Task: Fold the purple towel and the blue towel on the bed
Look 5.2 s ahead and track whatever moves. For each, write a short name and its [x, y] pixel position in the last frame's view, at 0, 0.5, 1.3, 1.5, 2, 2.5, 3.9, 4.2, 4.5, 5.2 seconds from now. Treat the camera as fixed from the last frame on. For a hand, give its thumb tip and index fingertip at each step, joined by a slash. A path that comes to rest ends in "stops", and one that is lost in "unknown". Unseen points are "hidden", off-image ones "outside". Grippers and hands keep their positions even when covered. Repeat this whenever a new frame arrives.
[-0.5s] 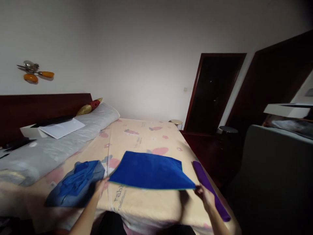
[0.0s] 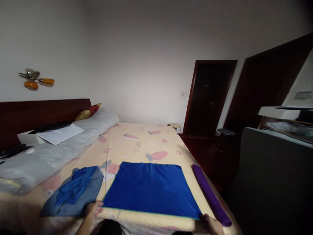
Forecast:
left hand: [102, 200]/[104, 204] [110, 193]/[109, 195] [147, 202]/[147, 190] [147, 202]/[148, 190] [147, 202]/[148, 191] [113, 203]/[112, 193] [121, 188]/[121, 180] [131, 185]/[133, 176] [150, 175]/[153, 167] [130, 166]/[129, 161]
right hand: [203, 212]/[204, 220] [195, 201]/[196, 206] [149, 202]/[149, 191] [149, 203]/[149, 190] [148, 201]/[148, 190] [181, 207]/[184, 197] [184, 194]/[185, 187] [169, 191]/[165, 181] [150, 181]/[148, 172] [176, 173]/[177, 168]

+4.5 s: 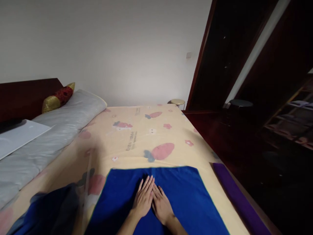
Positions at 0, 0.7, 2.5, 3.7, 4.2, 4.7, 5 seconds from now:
blue towel with green trim: [155, 209] [155, 209] [155, 209] [155, 209] [152, 207] outside outside
left hand: [152, 193]/[155, 181] [121, 177]/[120, 168] [158, 177]/[158, 167] [153, 168]/[154, 168] [143, 160]/[146, 160] [104, 164]/[104, 163] [52, 203]/[68, 183]
right hand: [152, 202]/[147, 187] [190, 179]/[190, 170] unknown

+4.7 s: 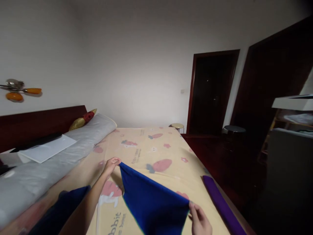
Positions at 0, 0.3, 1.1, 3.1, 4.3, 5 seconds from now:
blue towel with green trim: [154, 204] [144, 194] [145, 214] [152, 217] stops
left hand: [122, 160]/[121, 162] [106, 165]/[108, 163] [81, 189]/[80, 190] unknown
right hand: [189, 202]/[185, 204] [191, 174]/[193, 171] [208, 201]/[211, 200] [185, 225]/[184, 221] outside/[169, 224] [150, 234]/[152, 218]

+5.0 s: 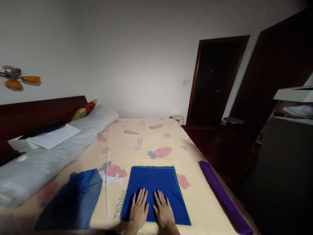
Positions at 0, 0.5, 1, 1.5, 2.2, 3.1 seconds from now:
left hand: [146, 203]/[147, 191] [141, 201]/[141, 190] [138, 198]/[138, 187] [149, 195]/[151, 185] [151, 177]/[151, 169] [151, 195]/[153, 184]
right hand: [153, 204]/[154, 192] [161, 201]/[161, 190] [167, 199]/[168, 188] [152, 197]/[151, 187] [157, 178]/[157, 172] [157, 192]/[156, 182]

